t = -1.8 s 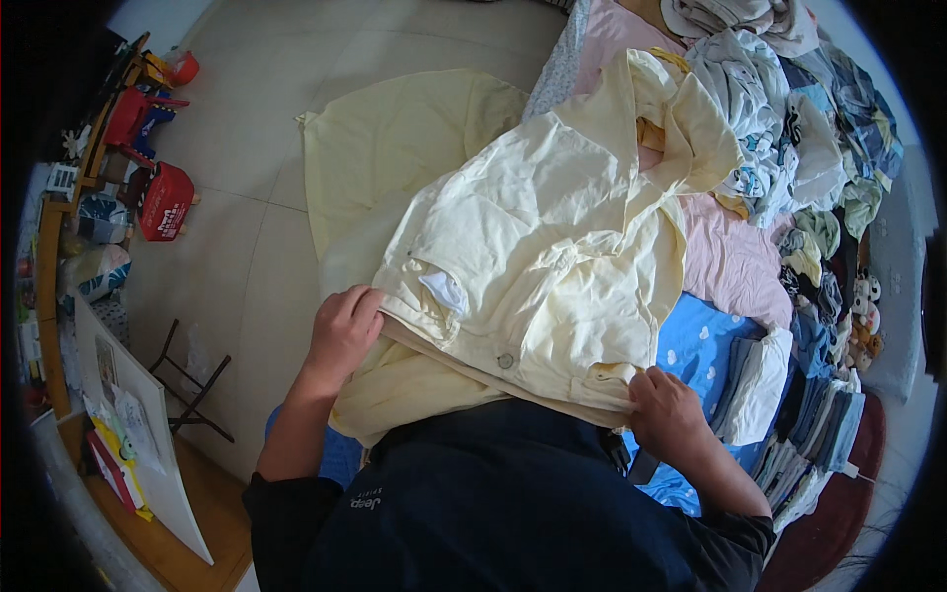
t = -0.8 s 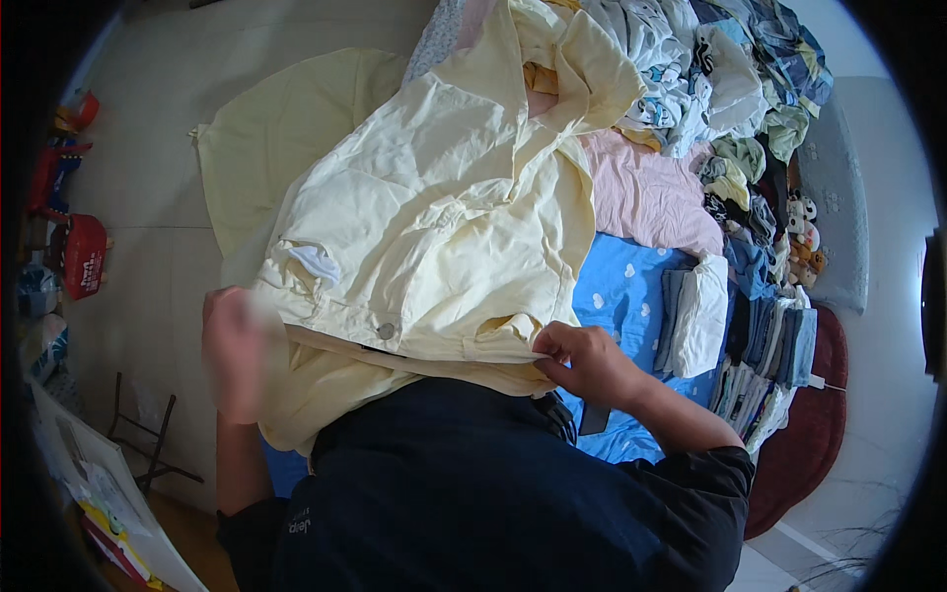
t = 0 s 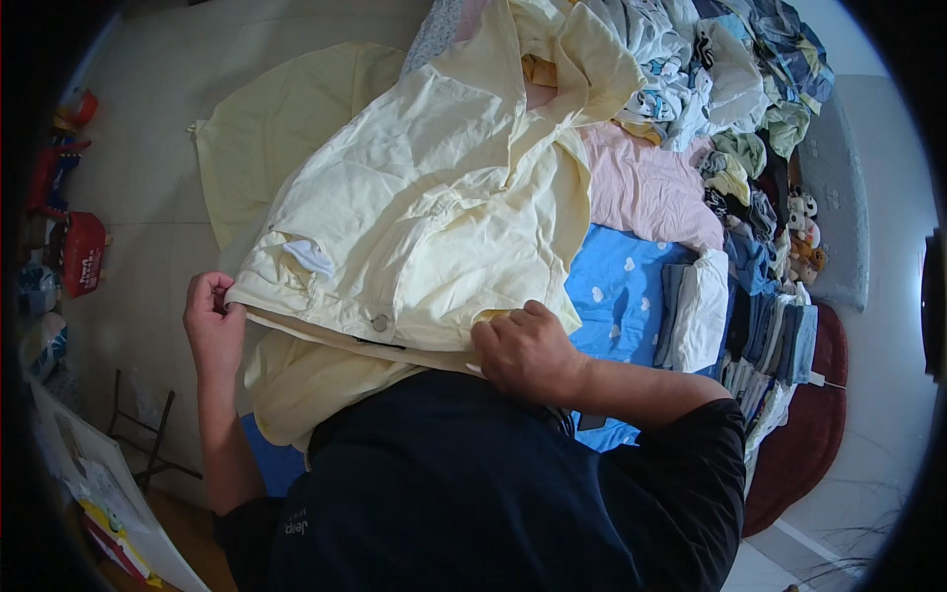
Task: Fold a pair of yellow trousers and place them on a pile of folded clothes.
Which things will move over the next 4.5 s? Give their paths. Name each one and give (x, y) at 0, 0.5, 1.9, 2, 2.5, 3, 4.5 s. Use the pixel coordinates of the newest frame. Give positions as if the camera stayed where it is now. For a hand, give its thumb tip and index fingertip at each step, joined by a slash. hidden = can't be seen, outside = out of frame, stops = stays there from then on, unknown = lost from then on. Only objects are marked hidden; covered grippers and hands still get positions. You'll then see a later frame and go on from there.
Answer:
pale yellow trousers: (441, 185) (436, 179) (447, 180) (448, 180) (446, 181) (431, 172) (427, 166)
left hand: (232, 296)/(226, 285) (229, 306)/(223, 293) (487, 379)/(483, 374) (490, 383)/(485, 377) (502, 391)/(500, 384) (305, 289)/(306, 281) (348, 216)/(328, 167)
right hand: (486, 357)/(490, 339) (566, 330)/(561, 326) (494, 368)/(479, 357) (485, 363)/(480, 343) (473, 313)/(479, 311) (463, 351)/(470, 327) (367, 362)/(353, 347)

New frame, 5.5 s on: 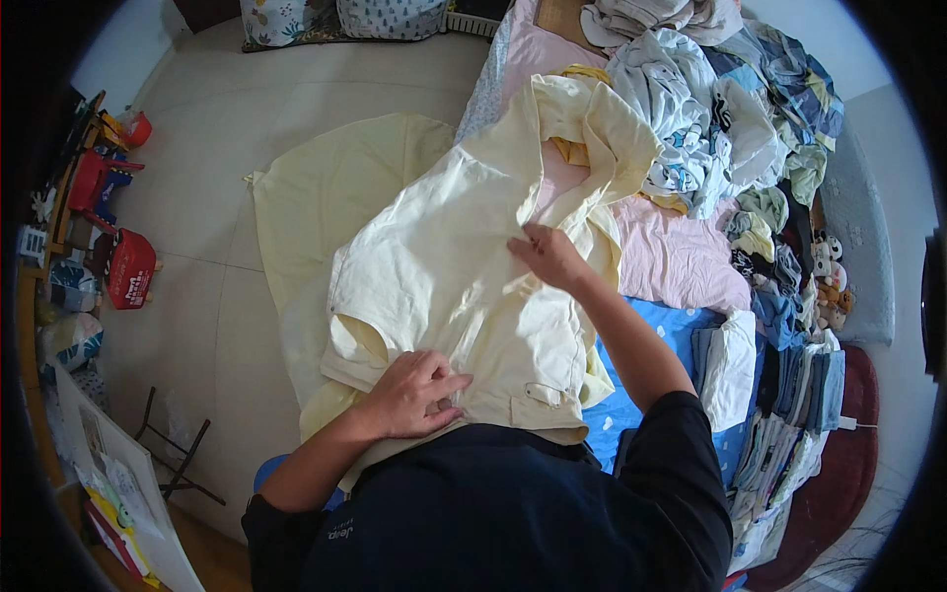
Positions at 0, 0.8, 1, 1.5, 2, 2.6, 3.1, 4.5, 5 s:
pale yellow trousers: (488, 252) (481, 262) (483, 264) (486, 254) (475, 240) (478, 222) (471, 107) (205, 134) (272, 147)
left hand: (453, 409)/(463, 384) (317, 377)/(327, 349) (325, 365)/(340, 343) (310, 343)/(312, 330) (284, 267)/(288, 263) (339, 258)/(344, 240) (172, 56)/(188, 55) unknown
right hand: (509, 244)/(525, 245) (598, 423)/(573, 386) (589, 437)/(566, 399) (575, 418)/(572, 398) (633, 289)/(626, 276) (593, 271)/(592, 223) (762, 118)/(762, 94) unknown

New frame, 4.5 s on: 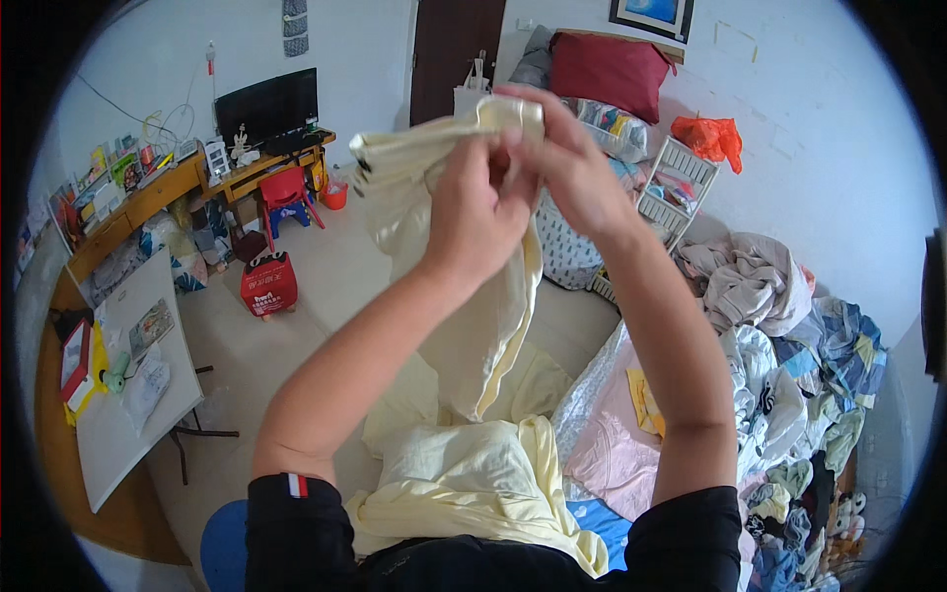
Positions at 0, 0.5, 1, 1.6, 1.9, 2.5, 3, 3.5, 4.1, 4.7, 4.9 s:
pale yellow trousers: (481, 303) (497, 333) (500, 366) (493, 375) (499, 380) (475, 374) (458, 349) (458, 338) (500, 328) (510, 336) (498, 351)
left hand: (533, 175)/(512, 169) (420, 333)/(415, 304) (448, 385)/(432, 364) (413, 367)/(408, 361) (428, 390)/(432, 381) (408, 324)/(415, 323) (404, 277)/(405, 284) (416, 265)/(403, 276) (431, 315)/(430, 287) (444, 318)/(433, 306) (441, 327)/(440, 310)
right hand: (508, 133)/(498, 107) (546, 265)/(541, 229) (533, 320)/(525, 283) (561, 341)/(552, 329) (557, 337)/(550, 326) (563, 355)/(555, 326) (556, 311)/(524, 283) (543, 277)/(544, 268) (573, 249)/(566, 237) (578, 268)/(575, 257) (578, 293)/(571, 278)

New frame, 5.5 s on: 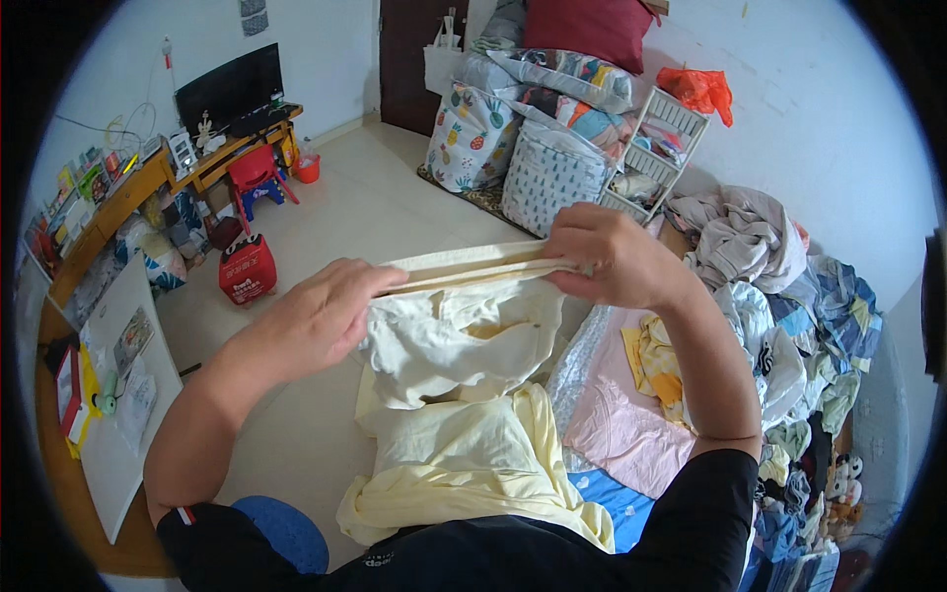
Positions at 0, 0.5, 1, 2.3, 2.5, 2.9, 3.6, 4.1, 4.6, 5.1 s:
pale yellow trousers: (462, 333) (475, 348) (454, 331) (455, 453) (456, 453) (466, 446) (483, 394) (481, 379) (465, 325) (494, 240)
left hand: (360, 313)/(387, 290) (376, 352)/(383, 339) (422, 289)/(400, 271) (438, 529)/(455, 531) (428, 517)/(442, 514) (415, 486)/(422, 470) (441, 377)/(457, 359) (437, 364)/(434, 357) (432, 253)/(416, 243) (341, 291)/(362, 305)
right hand: (563, 276)/(550, 257) (579, 306)/(548, 282) (491, 289)/(487, 212) (547, 521)/(546, 502) (549, 552)/(547, 540) (581, 514)/(569, 486) (541, 380)/(526, 339) (531, 372)/(541, 342) (495, 279)/(533, 238) (545, 91)/(563, 88)

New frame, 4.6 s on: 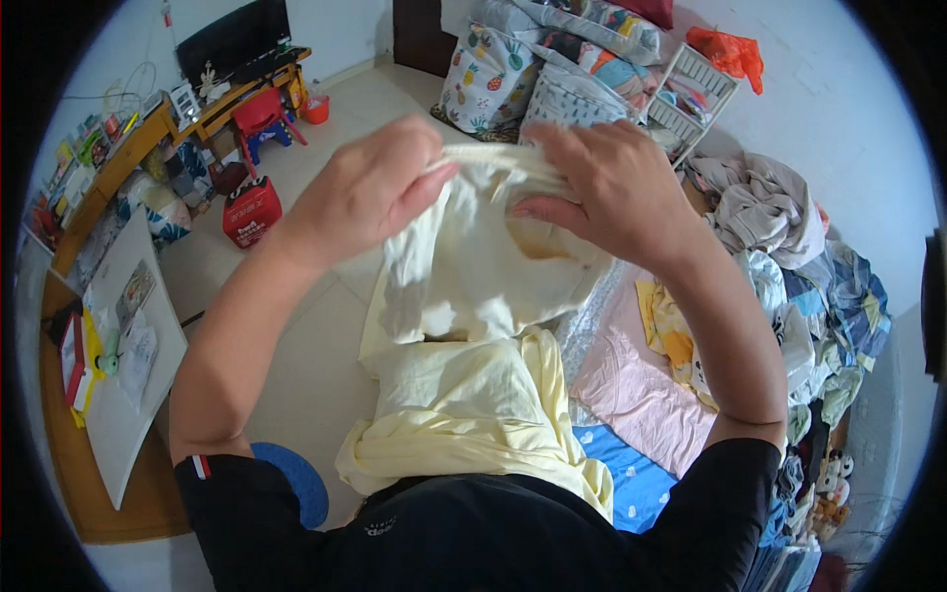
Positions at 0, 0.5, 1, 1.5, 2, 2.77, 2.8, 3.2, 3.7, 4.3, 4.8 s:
pale yellow trousers: (481, 259) (518, 167) (564, 159) (583, 188) (569, 190) (551, 381) (547, 394) (533, 405) (543, 405) (528, 419) (528, 419)
left hand: (447, 178)/(428, 164) (344, 224)/(368, 239) (377, 132)/(391, 148) (360, 129)/(384, 128) (300, 95)/(324, 106) (500, 316)/(491, 296) (491, 334)/(485, 312) (410, 440)/(414, 414) (398, 424)/(402, 418) (462, 456)/(471, 446) (471, 460)/(468, 458)
right hand: (516, 209)/(561, 169) (583, 11)/(601, 13) outside unknown

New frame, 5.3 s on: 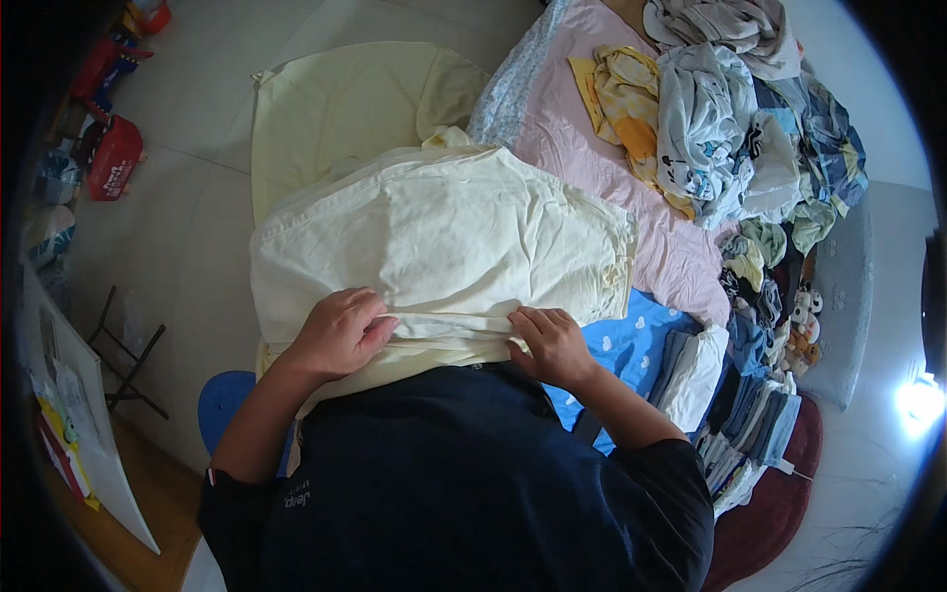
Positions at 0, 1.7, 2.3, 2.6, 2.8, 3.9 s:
pale yellow trousers: (444, 249) (397, 255) (398, 256) (393, 255) (361, 264) (316, 270)
left hand: (389, 327)/(372, 324) (233, 305)/(243, 292) (236, 305)/(239, 303) (222, 305)/(223, 296) (217, 308)/(217, 299) (174, 310)/(186, 319)
right hand: (517, 342)/(516, 316) (477, 162)/(482, 157) (471, 135)/(475, 135) (264, 199)/(281, 192) (241, 248)/(259, 231) (217, 228)/(225, 229)

